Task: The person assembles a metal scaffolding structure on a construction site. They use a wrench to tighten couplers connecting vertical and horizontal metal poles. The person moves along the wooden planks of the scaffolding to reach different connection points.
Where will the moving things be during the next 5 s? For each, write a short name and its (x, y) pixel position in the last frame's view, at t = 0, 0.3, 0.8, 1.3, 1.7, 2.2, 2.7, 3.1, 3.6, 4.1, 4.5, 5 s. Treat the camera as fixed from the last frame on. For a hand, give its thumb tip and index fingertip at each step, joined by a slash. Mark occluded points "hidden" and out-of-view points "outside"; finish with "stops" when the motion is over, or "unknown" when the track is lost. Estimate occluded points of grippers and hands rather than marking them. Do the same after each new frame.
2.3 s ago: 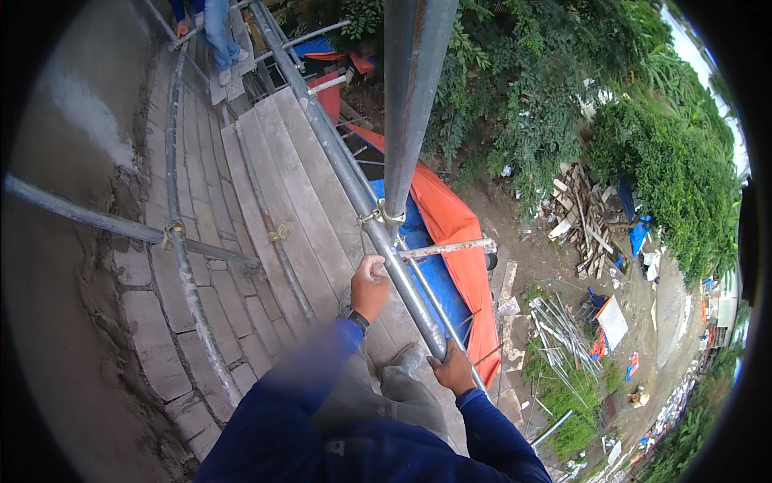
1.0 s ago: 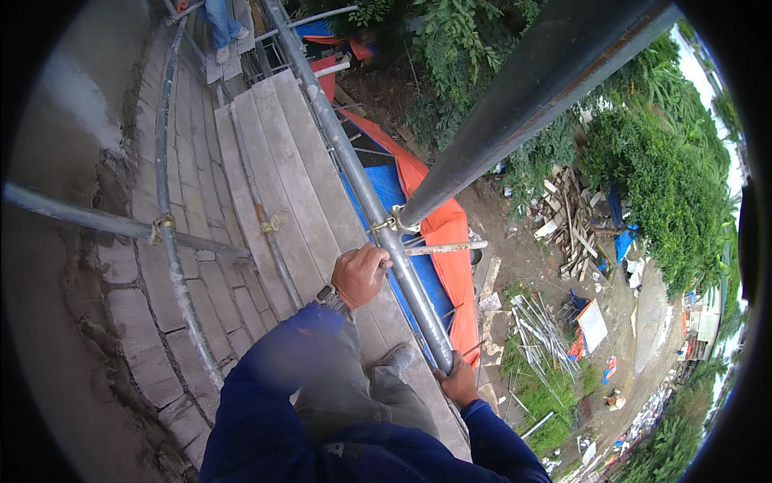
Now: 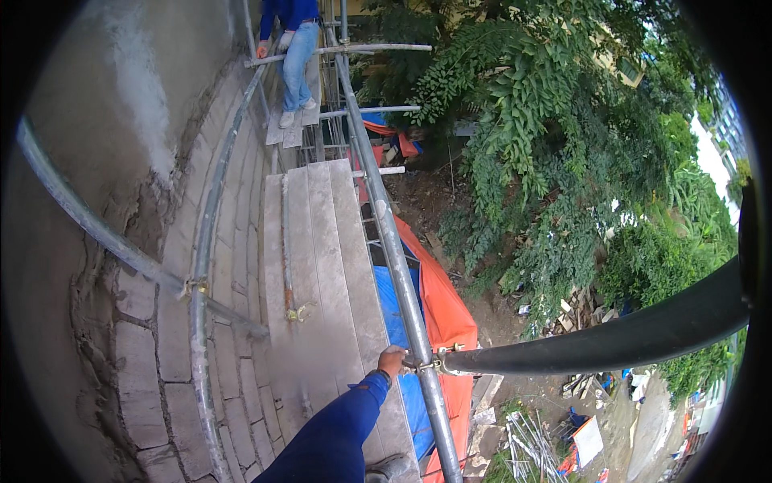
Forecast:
metal wrench: (405, 362) (409, 374) (412, 400) (408, 376) (392, 334) (407, 377) (412, 392) (378, 368) (389, 344) (397, 348) stops
long galvanized scaffold pipe: (396, 260) (396, 264) (394, 255) (400, 284) (410, 310) (412, 323) (410, 313) (407, 316) (407, 318) stops
left hand: (401, 349)/(403, 350) (404, 374)/(410, 385) (420, 418)/(414, 403) (419, 375)/(415, 371) (392, 320)/(389, 313) (400, 379)/(403, 390) (416, 403)/(420, 406) (394, 389)/(394, 391) (410, 361)/(411, 360) (404, 356)/(406, 364) stops

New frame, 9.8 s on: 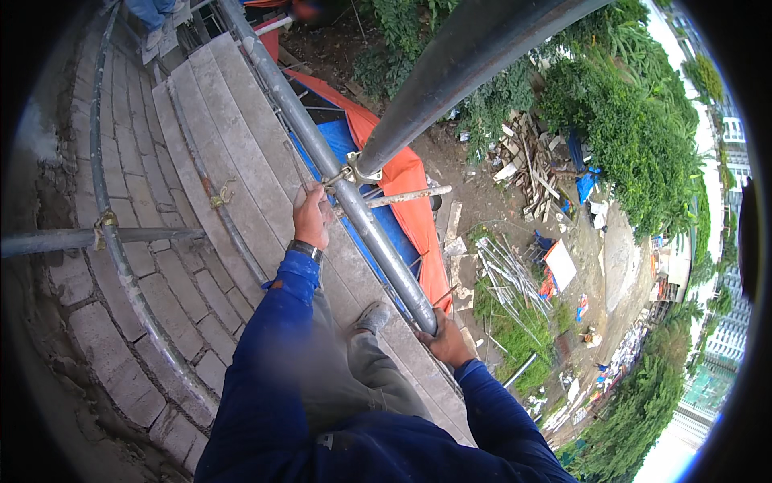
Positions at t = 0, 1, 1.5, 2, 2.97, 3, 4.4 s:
metal wrench: (300, 176) (308, 168) (302, 179) (315, 168) (329, 167) (326, 166) (269, 239)
long galvanized scaffold pipe: (320, 152) (321, 152) (318, 151) (323, 151) (320, 147) (320, 147) (302, 129)
left hand: (312, 181)/(321, 191) (334, 186)/(327, 180) (328, 191)/(318, 183) (337, 191)/(324, 184) (337, 192)/(326, 181) (337, 192)/(326, 182) (278, 262)/(277, 252)

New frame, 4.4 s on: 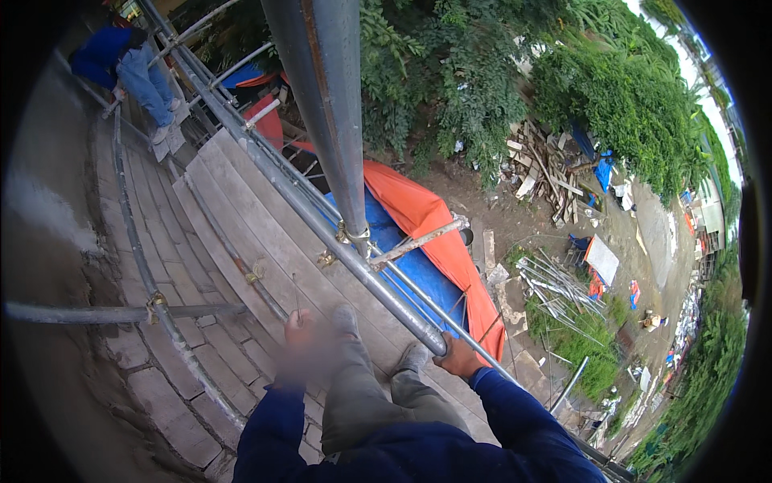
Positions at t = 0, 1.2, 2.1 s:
metal wrench: (297, 302) (296, 265) (284, 234)
long galvanized scaffold pipe: (302, 208) (302, 210) (294, 234)
left hand: (308, 320)/(306, 312) (291, 283)/(295, 286) (284, 239)/(287, 244)
right hand: (434, 359)/(444, 341) (431, 354)/(438, 340) (412, 374)/(417, 361)

